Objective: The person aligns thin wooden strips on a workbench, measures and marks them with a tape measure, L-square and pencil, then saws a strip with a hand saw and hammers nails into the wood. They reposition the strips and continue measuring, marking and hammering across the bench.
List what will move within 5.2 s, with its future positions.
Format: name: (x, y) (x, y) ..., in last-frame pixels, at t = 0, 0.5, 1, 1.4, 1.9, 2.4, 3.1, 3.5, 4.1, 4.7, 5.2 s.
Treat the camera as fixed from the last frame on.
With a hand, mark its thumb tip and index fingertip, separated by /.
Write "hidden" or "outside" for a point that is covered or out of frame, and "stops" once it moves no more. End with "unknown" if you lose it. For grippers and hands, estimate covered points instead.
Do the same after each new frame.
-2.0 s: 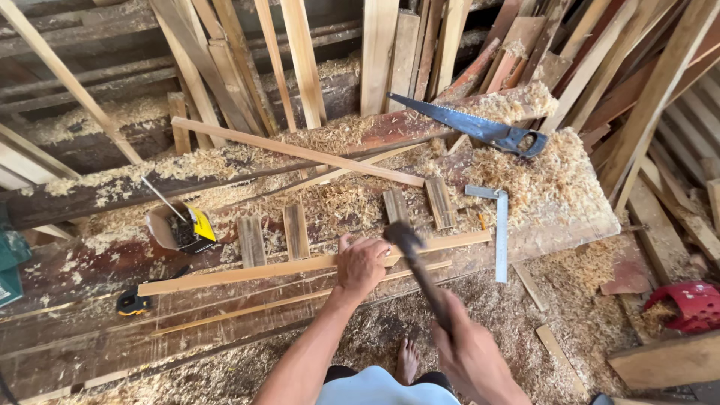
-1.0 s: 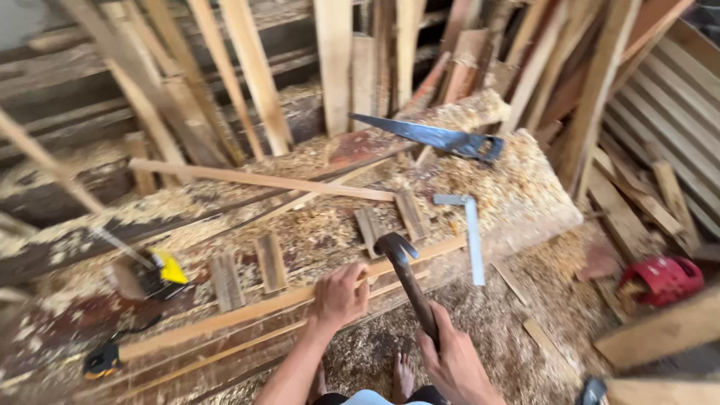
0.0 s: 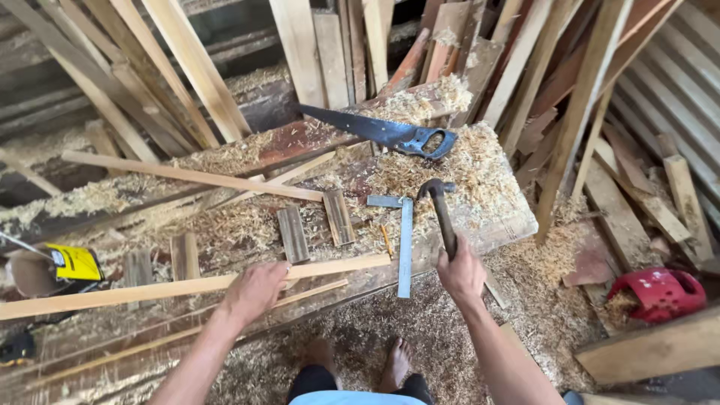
claw hammer: (447, 231) (450, 240) (450, 240) (450, 240) (453, 220) (553, 227) (520, 210) (485, 202) (534, 218) (582, 215) (608, 213)
long wooden strip: (197, 286) (188, 287) (258, 283) (278, 278) (318, 269) (385, 237) (382, 237) stops
metal L-square: (406, 234) (406, 234) (407, 218) (394, 188) (386, 183) stops
pale short wooden block: (288, 283) (280, 280) (305, 264) (331, 255) (379, 247) (450, 227) (460, 229) stops
left hand: (279, 276)/(279, 281) (263, 273)/(276, 262) (290, 269)/(289, 257) (315, 266)/(310, 248) (365, 248)/(362, 239) (432, 219)/(424, 210) (442, 223)/(437, 220) (437, 227)/(435, 221) (438, 223)/(434, 225) (447, 225)/(437, 232) (442, 220)/(437, 229)
right hand: (444, 249)/(455, 241) (385, 248)/(392, 248) (390, 234)/(410, 229) (396, 218)/(406, 223) (449, 234)/(459, 229) (532, 211)/(534, 223) (492, 214)/(491, 208) (465, 214)/(471, 209) (508, 221)/(503, 207) (551, 243)/(539, 229) (572, 226)/(569, 219)

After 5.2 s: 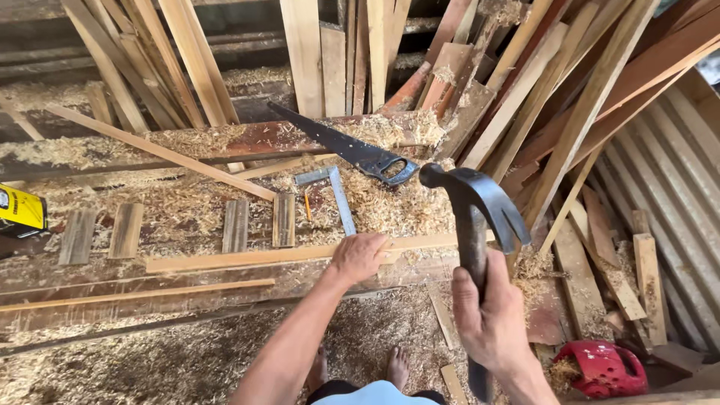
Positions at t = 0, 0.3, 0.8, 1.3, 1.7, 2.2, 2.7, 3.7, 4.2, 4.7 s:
claw hammer: (475, 264) (472, 267) (470, 272) (456, 277) (453, 276) (426, 273) (420, 295) (417, 264) stops
long wooden strip: (321, 252) (319, 249) (319, 250) (321, 250) (322, 247) (320, 247) (326, 230) (300, 220) (201, 240) (201, 240)
pale short wooden block: (390, 256) (390, 256) (390, 256) (390, 256) (390, 256) (390, 256) (377, 242) (361, 227) hidden hidden
left hand: (386, 245)/(378, 252) (384, 246)/(376, 253) (380, 254)/(380, 248) (392, 258)/(379, 251) (391, 251)/(388, 217) (381, 243)/(386, 204) (345, 234)/(356, 218) (288, 237)/(289, 220) (82, 233)/(86, 224) (42, 214)/(47, 214)
right hand: (461, 272)/(464, 265) (460, 278)/(461, 272) (452, 288)/(453, 265) (435, 292)/(440, 275) (434, 284)/(437, 278) (419, 278)/(425, 280) (421, 303)/(431, 300) (315, 244)/(314, 232) (187, 242)/(186, 233) (131, 249)/(132, 244)

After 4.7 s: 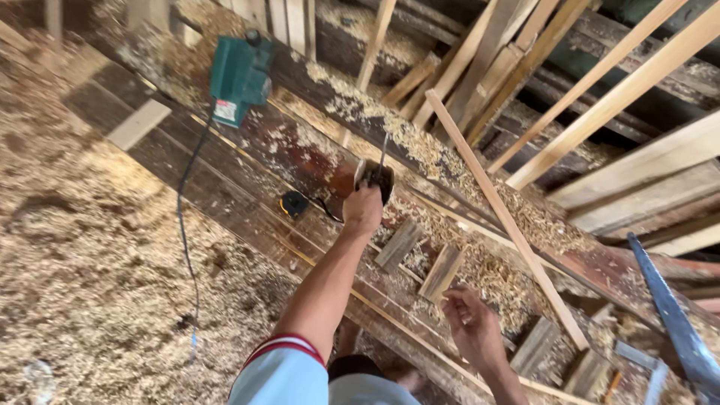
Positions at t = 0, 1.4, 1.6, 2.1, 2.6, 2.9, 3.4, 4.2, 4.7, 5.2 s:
long wooden strip: (540, 388) (540, 388) (540, 388) (540, 388) (540, 388) (540, 388) outside outside outside outside
brown short wooden block: (587, 375) (587, 375) (587, 375) (587, 375) (587, 375) (587, 375) (587, 375) outside outside outside
left hand: (374, 192)/(373, 190) (382, 186)/(378, 196) (376, 195)/(371, 201) (397, 195)/(395, 206) (525, 316)/(537, 316) (598, 372)/(601, 384) outside/(633, 400) outside outside outside
right hand: (446, 304)/(445, 297) (428, 298)/(423, 292) (448, 301)/(445, 296) (460, 313)/(458, 308) (556, 380)/(555, 373) outside outside outside/(583, 395) (577, 401)/(584, 398) outside

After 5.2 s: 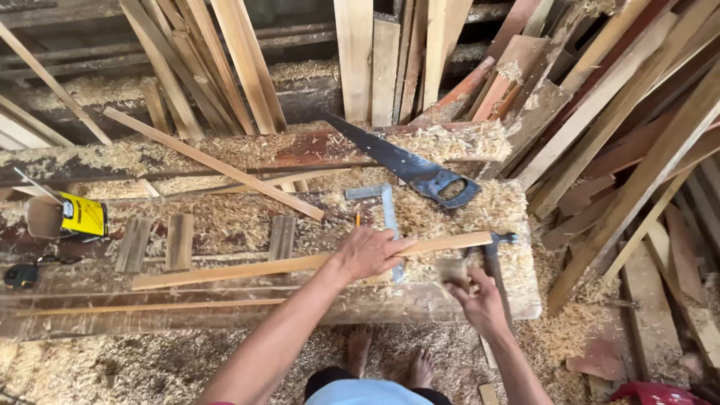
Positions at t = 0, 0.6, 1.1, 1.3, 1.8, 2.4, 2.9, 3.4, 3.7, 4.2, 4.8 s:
long wooden strip: (315, 261) (320, 283) (311, 281) (313, 276) (312, 273) (308, 272) (311, 277) stops
brown short wooden block: (452, 271) (455, 289) (455, 290) (452, 284) (456, 286) stops
left hand: (405, 261)/(417, 241) (429, 277)/(424, 261) (432, 270)/(425, 260) (428, 270)/(422, 259) (426, 269)/(419, 266) (430, 268)/(420, 265) (434, 275)/(420, 271) (448, 247)/(440, 216) (445, 232)/(439, 201) (436, 237)/(434, 246) (434, 251)/(433, 252)
right hand: (451, 290)/(455, 278) (447, 282)/(452, 260) (442, 274)/(438, 261) (434, 272)/(431, 263) (434, 272)/(430, 264) (435, 272)/(432, 263) (463, 293)/(466, 287) (439, 252)/(436, 251) (434, 251)/(429, 246) (448, 242)/(444, 241) (450, 240)/(443, 244)

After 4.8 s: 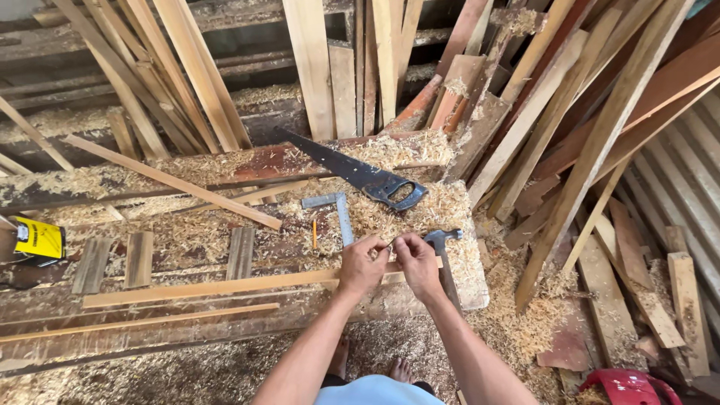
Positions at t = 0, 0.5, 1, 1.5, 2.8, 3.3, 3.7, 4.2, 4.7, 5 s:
claw hammer: (449, 281) (449, 281) (449, 281) (449, 281) (442, 316) (436, 308) (445, 320) (433, 311) (438, 304) (428, 305)
small metal nails: (386, 246) (384, 246) (392, 261) (390, 265) hidden hidden hidden hidden hidden hidden
left hand: (387, 251)/(387, 252) (385, 251)/(384, 248) (388, 263)/(392, 264) (392, 267)/(392, 269) (394, 264)/(396, 270) (390, 268)/(391, 250) (387, 263)/(375, 269) (387, 268)/(379, 267) (392, 266)/(380, 269) (393, 265)/(380, 269)
right hand: (401, 239)/(395, 244) (393, 242)/(392, 243) (425, 230)/(406, 225) (458, 272)/(465, 270) (434, 323)/(448, 280) (432, 313)/(440, 281) (433, 309)/(438, 280) (428, 312)/(439, 281) (430, 306)/(440, 288) (426, 312)/(436, 309)

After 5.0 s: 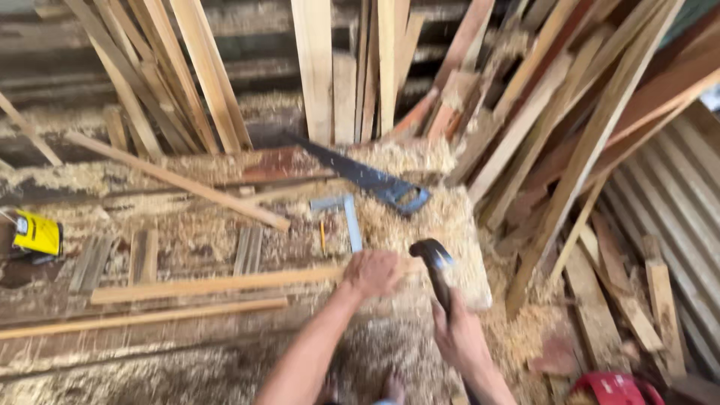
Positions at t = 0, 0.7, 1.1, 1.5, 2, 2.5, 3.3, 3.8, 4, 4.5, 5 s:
claw hammer: (443, 298) (440, 304) (449, 302) (467, 289) (447, 305) stops
long wooden strip: (270, 279) (274, 279) (272, 280) (285, 279) (303, 270) (296, 249) (304, 244) (307, 267) (323, 272) (326, 273) (327, 278)
pale short wooden block: hidden hidden (348, 282) (348, 284) (349, 276) (344, 259) (361, 253) (380, 277) (385, 279) stops
brown short wooden block: (406, 277) (406, 277) (405, 275) (406, 270) (409, 264) (405, 253) (423, 247) (431, 276) (438, 271) stops
grey short wooden block: (248, 251) (248, 251) (248, 251) (248, 251) (248, 251) (248, 251) (306, 286) (352, 301) (347, 307) (329, 295) (328, 298)
left hand: (399, 265)/(387, 269) (370, 247)/(377, 245) (315, 254)/(325, 253) (321, 256)/(318, 265) (320, 254)/(334, 232) (289, 261)/(282, 259) (299, 249)/(293, 252) (305, 268)/(291, 273) (309, 276)/(300, 281) (318, 282)/(315, 277) (326, 286)/(314, 281)
right hand: (437, 308)/(446, 305) (434, 313)/(447, 309) (445, 300)/(454, 302) (458, 289)/(471, 288) (344, 279)/(374, 262) (352, 260)/(375, 252) (304, 312)/(333, 291) (354, 305)/(361, 297) (349, 315)/(350, 298) (337, 279)/(338, 271) (335, 283)/(339, 278)

